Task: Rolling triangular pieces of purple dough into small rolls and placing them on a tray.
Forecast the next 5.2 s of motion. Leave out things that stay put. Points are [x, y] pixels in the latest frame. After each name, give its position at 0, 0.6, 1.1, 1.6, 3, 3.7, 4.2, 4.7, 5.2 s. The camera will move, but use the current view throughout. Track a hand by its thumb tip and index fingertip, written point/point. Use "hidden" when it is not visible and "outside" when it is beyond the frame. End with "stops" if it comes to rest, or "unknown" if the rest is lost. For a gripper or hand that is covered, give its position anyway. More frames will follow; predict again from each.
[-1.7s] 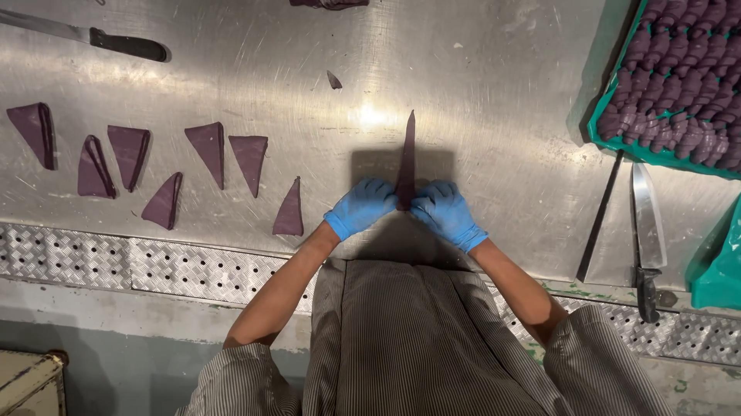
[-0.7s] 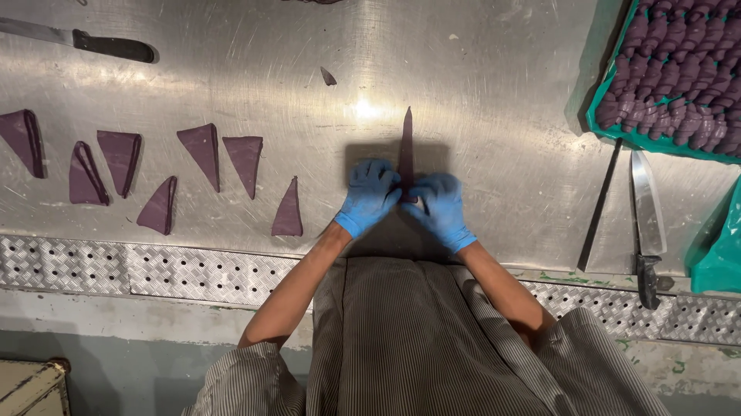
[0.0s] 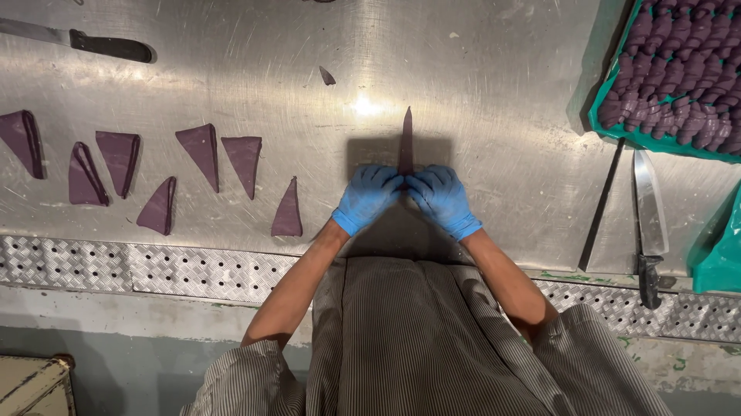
purple dough piece: [406, 168] [406, 162] [404, 131] [423, 146] [480, 146] [612, 87] outside outside outside
left hand: [396, 192]/[399, 178] [397, 176]/[397, 157] [405, 157]/[417, 132] [410, 147]/[424, 136] [480, 158]/[491, 135] [605, 88]/[621, 58] [613, 10]/outside [556, 48]/[546, 7] [554, 49]/[543, 4]
right hand: [410, 193]/[410, 177] [408, 181]/[411, 160] [412, 163]/[422, 139] [431, 157]/[430, 114] [497, 152]/[497, 106] [617, 92]/[630, 55] outside outside outside

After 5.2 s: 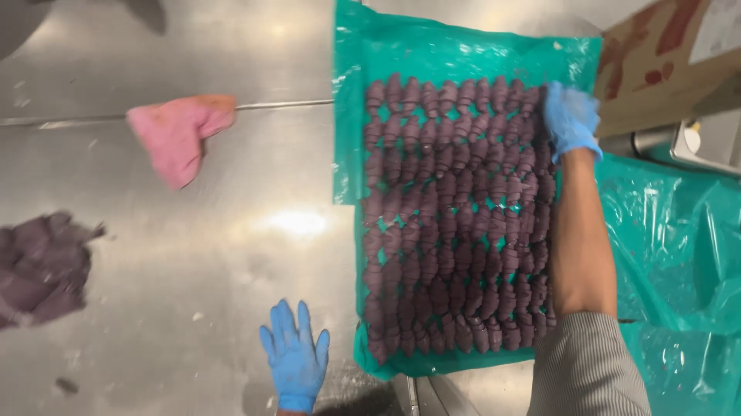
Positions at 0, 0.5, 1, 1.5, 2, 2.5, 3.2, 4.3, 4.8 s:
purple dough triangle: outside outside outside outside outside outside outside [353, 360] [344, 367]
left hand: [325, 330]/[297, 302] [229, 408]/[220, 389] outside outside outside outside outside outside outside
right hand: [555, 83]/[564, 98] [349, 314]/[350, 299] outside/[246, 404] outside outside outside outside [359, 376]/[363, 367] outside

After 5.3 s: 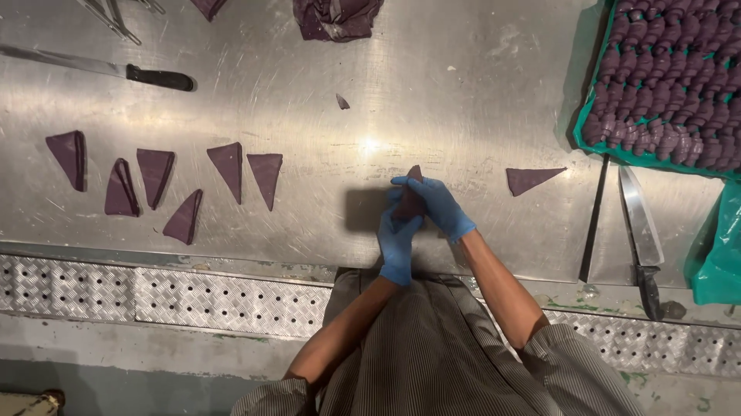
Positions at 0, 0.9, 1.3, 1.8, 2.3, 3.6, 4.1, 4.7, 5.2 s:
purple dough triangle: [410, 199] [404, 184] [401, 165] [400, 165] [398, 179] [398, 191] [399, 184] [400, 181] [401, 173]
left hand: [417, 220]/[403, 207] [420, 238]/[415, 207] [424, 234]/[413, 199] [423, 237]/[412, 199] [397, 212]/[381, 171] [391, 225]/[387, 214] [393, 212]/[389, 201] [394, 211]/[394, 195] [393, 200]/[395, 183]
right hand: [411, 181]/[395, 183] [403, 173]/[390, 174] [401, 112]/[389, 119] [399, 65]/[388, 71] [401, 223]/[414, 186] [403, 225]/[410, 213] [402, 224]/[407, 209] [406, 214]/[404, 199] [404, 200]/[405, 183]

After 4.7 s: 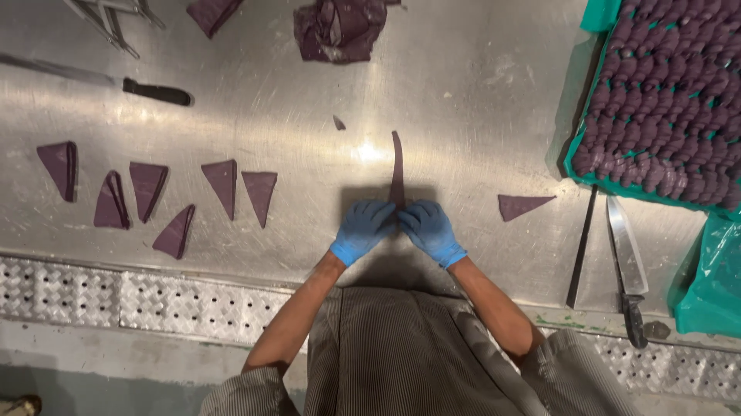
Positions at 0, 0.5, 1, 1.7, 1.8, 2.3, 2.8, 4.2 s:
purple dough triangle: [398, 194] [399, 186] [397, 183] [406, 171] [409, 173] [418, 187] [424, 200] [442, 209]
left hand: [392, 223]/[392, 208] [390, 212]/[393, 196] [390, 208]/[393, 190] [396, 177]/[401, 166] [397, 177]/[406, 167] [411, 193]/[423, 182] [421, 207]/[429, 189] [437, 220]/[449, 209]
right hand: [404, 226]/[402, 212] [402, 212]/[403, 196] [401, 210]/[402, 192] [408, 185]/[409, 145] [412, 186]/[409, 146] [422, 203]/[418, 157] [434, 207]/[430, 163] [457, 213]/[461, 169]

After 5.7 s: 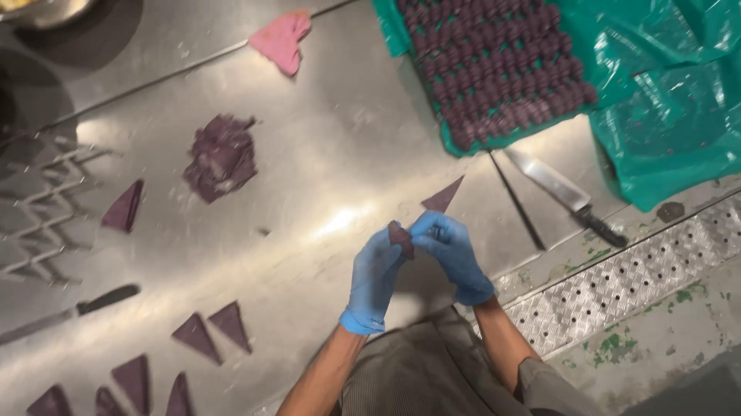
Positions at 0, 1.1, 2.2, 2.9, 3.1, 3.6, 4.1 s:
purple dough triangle: [401, 238] outside outside hidden hidden hidden hidden
purple dough triangle: [442, 198] [442, 198] [442, 198] [442, 198] [449, 218] [450, 250] [381, 298]
left hand: [397, 251]/[400, 228] [387, 101]/[357, 90] [390, 103]/[362, 92] [437, 198]/[419, 182] [452, 225]/[442, 198] [466, 261]/[464, 246] [390, 324]/[377, 307]
right hand: [416, 240]/[416, 236] outside outside [575, 110]/[580, 92] [571, 168]/[573, 148] [492, 252]/[459, 264] [382, 293]/[366, 296]

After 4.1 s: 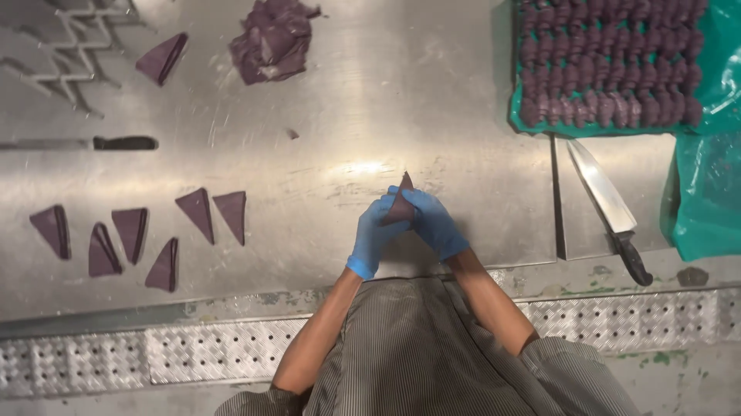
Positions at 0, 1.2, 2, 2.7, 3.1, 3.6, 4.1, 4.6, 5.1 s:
purple dough triangle: [401, 203] [391, 208] [376, 200] [370, 185] [366, 177] [367, 188] [374, 200] [374, 206] [372, 209]
left hand: [405, 223]/[399, 205] [388, 225]/[390, 214] [387, 244]/[367, 213] [394, 244]/[379, 214] [394, 245]/[379, 214] [386, 245]/[377, 211] [367, 233]/[364, 218] [366, 230]/[365, 223] [361, 241]/[361, 230]
right hand: [410, 192]/[393, 191] [397, 226]/[391, 215] [373, 193]/[368, 196] [361, 149]/[358, 154] [353, 103]/[349, 111] [374, 144]/[372, 128] [396, 227]/[393, 216] [389, 229]/[388, 221] [392, 237]/[386, 227]

